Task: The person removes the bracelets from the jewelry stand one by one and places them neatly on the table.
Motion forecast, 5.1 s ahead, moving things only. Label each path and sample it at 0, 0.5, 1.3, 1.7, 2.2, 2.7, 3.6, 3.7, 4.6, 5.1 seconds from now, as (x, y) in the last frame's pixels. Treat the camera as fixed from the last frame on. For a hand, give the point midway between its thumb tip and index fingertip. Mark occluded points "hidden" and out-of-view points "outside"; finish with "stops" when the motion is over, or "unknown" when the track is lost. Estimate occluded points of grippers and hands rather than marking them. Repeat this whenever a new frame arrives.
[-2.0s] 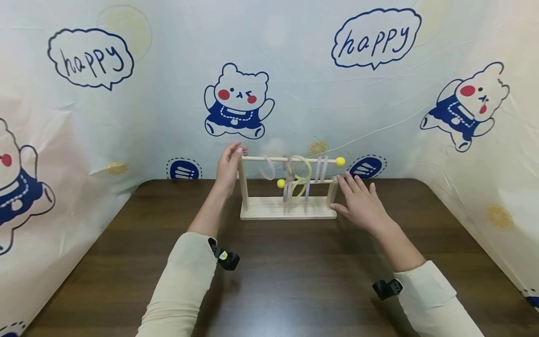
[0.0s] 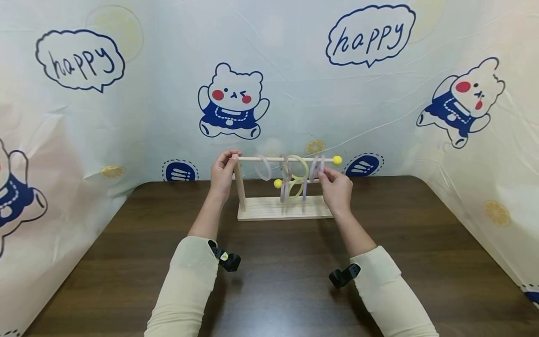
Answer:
translucent pink-lilac bangle: (322, 167) (323, 165) (328, 162) (331, 161) (333, 162) (334, 162) (344, 162) (344, 161) (331, 156) (325, 157)
right hand: (313, 170) (315, 169) (320, 167) (321, 167) (324, 167) (325, 168) (333, 166) (333, 165) (322, 164) (318, 165)

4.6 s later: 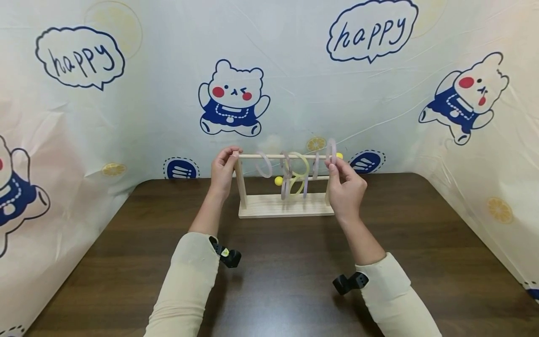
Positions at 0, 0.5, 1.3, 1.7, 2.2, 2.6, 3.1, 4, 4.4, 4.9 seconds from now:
translucent pink-lilac bangle: (332, 154) (325, 154) (316, 157) (308, 162) (298, 167) (294, 170) (287, 177) (276, 189) (271, 197) (265, 211)
right hand: (323, 161) (319, 162) (311, 165) (305, 168) (299, 172) (295, 175) (289, 180) (278, 191) (271, 199) (264, 209)

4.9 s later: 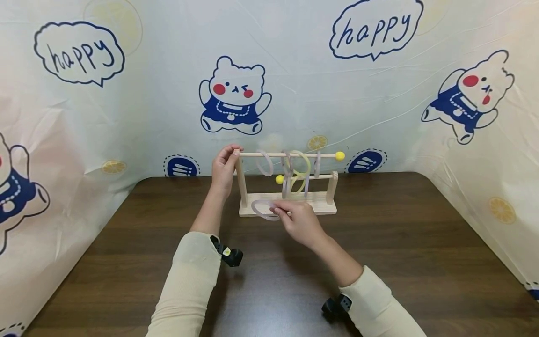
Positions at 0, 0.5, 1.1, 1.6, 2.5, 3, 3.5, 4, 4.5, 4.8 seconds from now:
translucent pink-lilac bangle: (266, 210) (264, 220) (263, 231) (265, 237) (267, 238) (267, 243) stops
right hand: (265, 208) (261, 216) (258, 227) (261, 230) (266, 230) (268, 234) (268, 234) (267, 235) (269, 232) (271, 228)

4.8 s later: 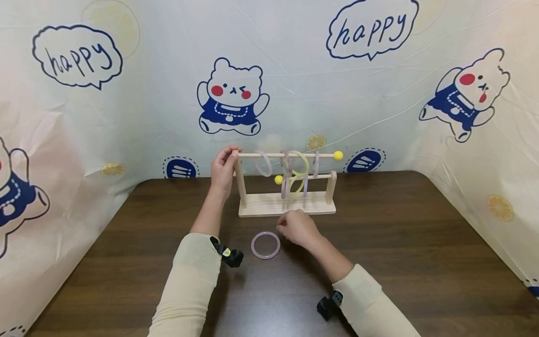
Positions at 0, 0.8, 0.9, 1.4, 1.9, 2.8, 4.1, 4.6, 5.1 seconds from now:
right hand: (270, 228) (280, 205) (281, 203) (290, 193) (292, 191) (309, 174) (308, 167) stops

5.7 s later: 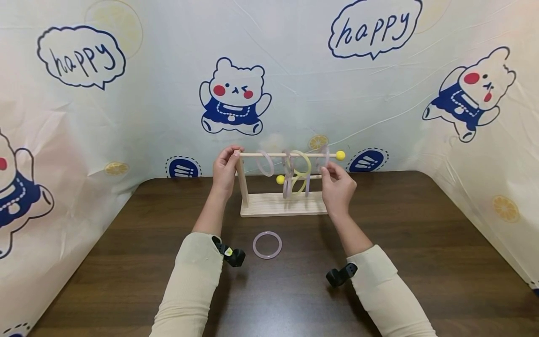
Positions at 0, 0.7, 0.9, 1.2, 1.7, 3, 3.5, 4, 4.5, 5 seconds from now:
translucent pale lavender bangle: (326, 159) (330, 158) (332, 157) (334, 157) (337, 156) (341, 158) (341, 158) (344, 161) (345, 163) (341, 159)
right hand: (317, 165) (321, 164) (322, 164) (323, 164) (326, 165) stops

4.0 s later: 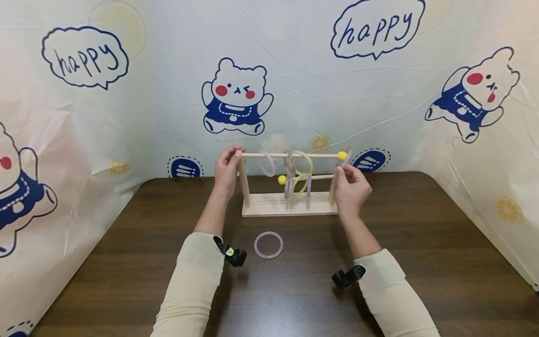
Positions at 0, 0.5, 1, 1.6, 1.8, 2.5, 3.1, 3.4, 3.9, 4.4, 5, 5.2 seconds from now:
translucent pale lavender bangle: (346, 161) (347, 163) (343, 159) (339, 156) (336, 157) (326, 165) (323, 170) (321, 172) (316, 178) (312, 182) (307, 188) (306, 190)
right hand: (333, 166) (333, 167) (331, 166) (333, 166) (333, 166) (333, 166) (328, 168) (326, 169) (322, 172) (318, 174) (311, 179) (309, 181)

